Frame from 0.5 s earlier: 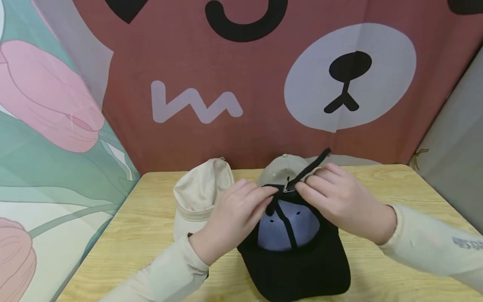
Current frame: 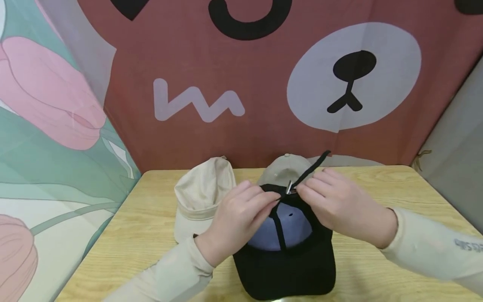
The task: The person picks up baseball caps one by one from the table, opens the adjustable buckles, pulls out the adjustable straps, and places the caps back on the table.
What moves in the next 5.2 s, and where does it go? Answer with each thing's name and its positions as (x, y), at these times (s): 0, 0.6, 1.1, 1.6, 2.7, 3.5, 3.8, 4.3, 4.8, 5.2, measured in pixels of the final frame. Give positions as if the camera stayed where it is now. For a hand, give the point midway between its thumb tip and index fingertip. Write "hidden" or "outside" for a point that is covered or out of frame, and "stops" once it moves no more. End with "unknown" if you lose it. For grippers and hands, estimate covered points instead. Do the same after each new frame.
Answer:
black baseball cap: (285, 242) (292, 245) (293, 252) (291, 251) (294, 245) (295, 249) (295, 249) (296, 250) (298, 251) (302, 249)
right hand: (305, 193) (312, 194) (311, 196) (310, 195) (315, 190) (315, 191) (314, 193) (316, 192) (318, 194) (322, 193)

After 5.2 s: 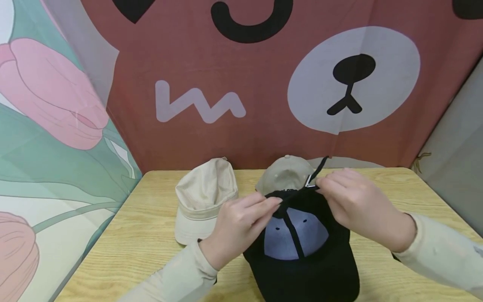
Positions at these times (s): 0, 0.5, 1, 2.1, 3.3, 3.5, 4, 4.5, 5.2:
black baseball cap: (301, 247) (302, 247) (305, 245) (308, 245) (309, 245) (310, 242) (311, 243) (315, 242) (317, 242)
right hand: (321, 191) (323, 192) (324, 191) (329, 187) (331, 187) (333, 184) (334, 185) (338, 183) (343, 181)

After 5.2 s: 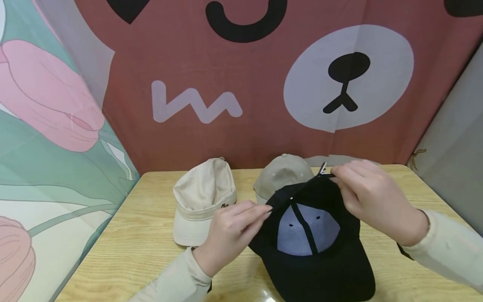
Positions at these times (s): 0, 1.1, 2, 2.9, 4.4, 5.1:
black baseball cap: (313, 240) (320, 233) (315, 211) (293, 219) (274, 204) hidden
left hand: (272, 212) (265, 212) (260, 210) (249, 201) (224, 201) unknown
right hand: (338, 179) (344, 172) (347, 165) (331, 187) (333, 198) unknown

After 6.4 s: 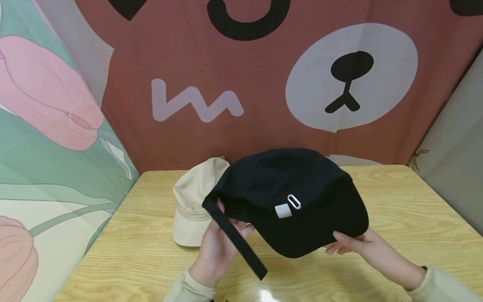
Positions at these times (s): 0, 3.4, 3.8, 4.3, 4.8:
black baseball cap: (291, 200) hidden (390, 195) (381, 200) (376, 197)
left hand: (234, 198) (251, 215) stops

